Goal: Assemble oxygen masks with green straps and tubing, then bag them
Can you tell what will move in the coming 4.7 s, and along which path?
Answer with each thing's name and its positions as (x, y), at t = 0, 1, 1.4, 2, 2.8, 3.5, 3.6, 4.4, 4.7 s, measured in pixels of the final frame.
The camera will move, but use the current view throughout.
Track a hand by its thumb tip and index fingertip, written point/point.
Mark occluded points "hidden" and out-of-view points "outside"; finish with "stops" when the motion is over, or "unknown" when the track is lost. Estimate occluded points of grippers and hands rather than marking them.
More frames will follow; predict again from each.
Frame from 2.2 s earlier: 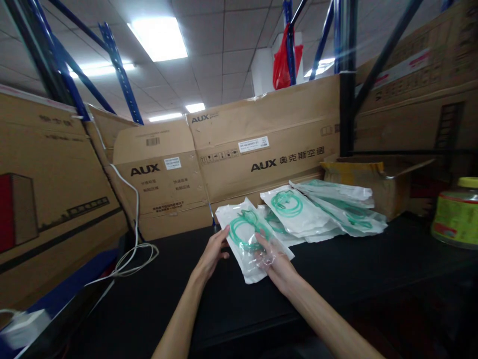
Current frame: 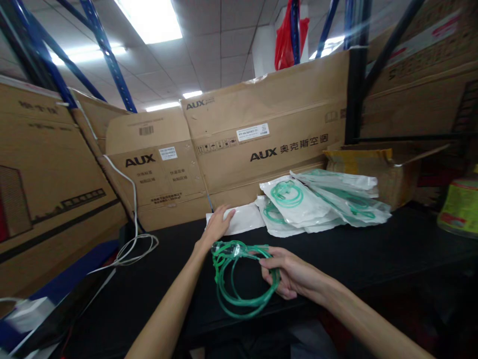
coiled green tubing: (246, 282) (239, 289) (239, 288) (231, 283) (230, 284) (234, 280) (234, 279) (232, 280) (235, 275)
clear oxygen mask: (232, 250) (217, 266) (218, 266) (219, 253) (217, 254) (198, 242) (195, 243) (192, 260) (197, 264)
green elastic strap: (220, 260) (203, 277) (203, 273) (211, 254) (207, 254) (197, 260) (196, 262) (198, 271) (202, 280)
left hand: (234, 213)/(233, 208) (206, 247)/(218, 247) (222, 275)/(222, 253) (222, 261)/(227, 253) (221, 260)/(222, 257) (210, 243)/(208, 242) (208, 242)/(207, 238) (204, 253)/(203, 247) (213, 260)/(211, 252)
right hand: (259, 264)/(253, 260) (254, 259)/(252, 250) (251, 255)/(248, 250) (230, 259)/(230, 259) (230, 257)/(231, 263) (235, 252)/(238, 259) (236, 251)/(239, 258) (247, 306)/(237, 301) (255, 291)/(243, 286)

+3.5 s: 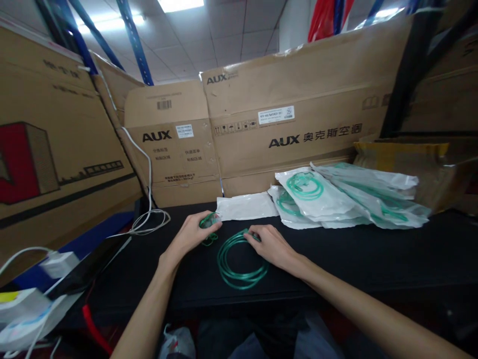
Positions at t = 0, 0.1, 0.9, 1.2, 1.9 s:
clear oxygen mask: (209, 220) (206, 222) (202, 237) (207, 242) hidden
green elastic strap: (209, 237) (208, 238) (209, 248) (212, 256) (211, 259)
left hand: (221, 223)/(219, 222) (219, 222)/(218, 218) (215, 232)/(213, 226) (223, 240)/(220, 232) (251, 241)/(253, 228)
right hand: (245, 235)/(247, 242) (246, 234)/(248, 241) (256, 286)/(246, 281) (265, 274)/(252, 268) (271, 265)/(268, 268)

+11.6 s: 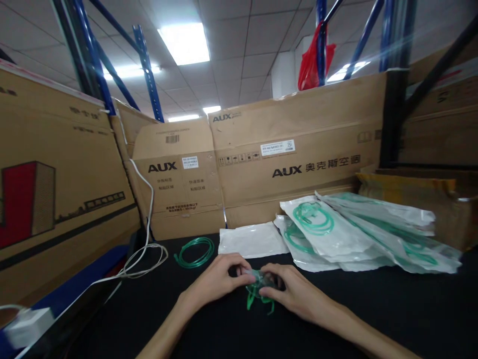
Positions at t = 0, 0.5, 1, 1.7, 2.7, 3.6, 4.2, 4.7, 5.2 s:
clear oxygen mask: (258, 279) (255, 266) (260, 271) (263, 273) (268, 269) (266, 271) (265, 275) stops
green elastic strap: (258, 298) (263, 292) (261, 301) (252, 305) (251, 325) (244, 311) (249, 320) (245, 324) (245, 323)
left hand: (257, 280)/(252, 278) (249, 265)/(253, 262) (251, 266)/(251, 265) (254, 273)/(252, 287) (252, 289)/(254, 295) (256, 284)/(259, 283) (255, 288)/(257, 291) stops
right hand: (260, 293)/(257, 280) (262, 272)/(254, 258) (261, 280)/(255, 266) (262, 274)/(256, 275) (265, 267)/(260, 266) (263, 279)/(259, 268) (267, 285)/(258, 272) (263, 285)/(258, 272) (262, 285)/(257, 272)

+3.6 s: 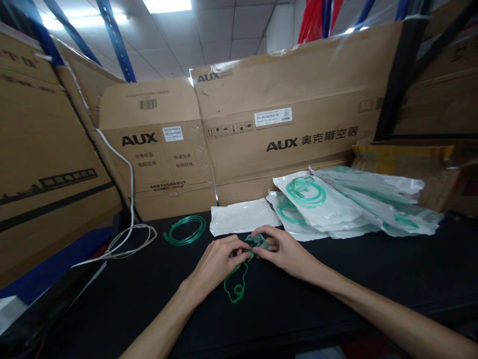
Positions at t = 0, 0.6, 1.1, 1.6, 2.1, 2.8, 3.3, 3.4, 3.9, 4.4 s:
clear oxygen mask: (258, 242) (257, 246) (255, 249) (255, 248) (255, 247) (257, 237) (264, 230) (263, 234) (254, 243) (252, 238)
green elastic strap: (236, 281) (241, 290) (236, 294) (235, 293) (240, 290) (245, 291) (219, 331) (200, 306) (138, 307) (141, 299)
left hand: (248, 255)/(251, 254) (247, 259)/(249, 261) (248, 261)/(249, 261) (248, 260)/(249, 261) (248, 255)/(248, 257) (244, 254)/(245, 258) (224, 269)/(221, 274) (199, 260)/(196, 269) (130, 273)/(130, 268) (189, 274)/(190, 259)
right hand: (255, 251)/(251, 240) (259, 255)/(250, 244) (255, 256)/(250, 244) (255, 256)/(249, 244) (259, 255)/(249, 242) (260, 246)/(251, 234) (265, 238)/(257, 227) (262, 240)/(256, 229) (255, 253)/(246, 239) (255, 252)/(246, 233)

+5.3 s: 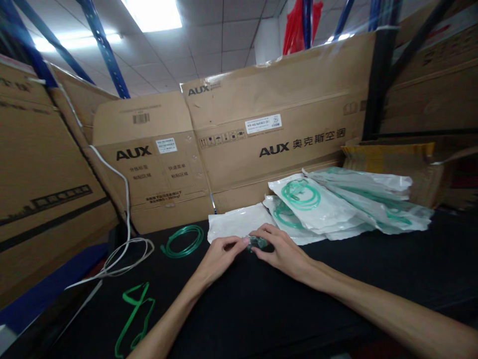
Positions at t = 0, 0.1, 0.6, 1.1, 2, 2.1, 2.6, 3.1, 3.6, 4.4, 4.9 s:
left hand: (247, 239)/(248, 251) (248, 241)/(251, 251) (246, 241)/(250, 248) (254, 245)/(250, 242) (254, 240)/(254, 243) (254, 239)/(253, 243) (254, 238)/(255, 241) (253, 240)/(249, 231) (255, 255)/(256, 241) (249, 249)/(249, 237) (249, 251)/(250, 242)
right hand: (255, 249)/(247, 239) (254, 249)/(247, 241) (249, 243)/(247, 245) (251, 245)/(253, 245) (255, 239)/(249, 236) (255, 240)/(249, 236) (256, 241)/(248, 243) (253, 236)/(253, 248) (250, 235)/(253, 241) (251, 253)/(251, 240) (250, 246)/(251, 244)

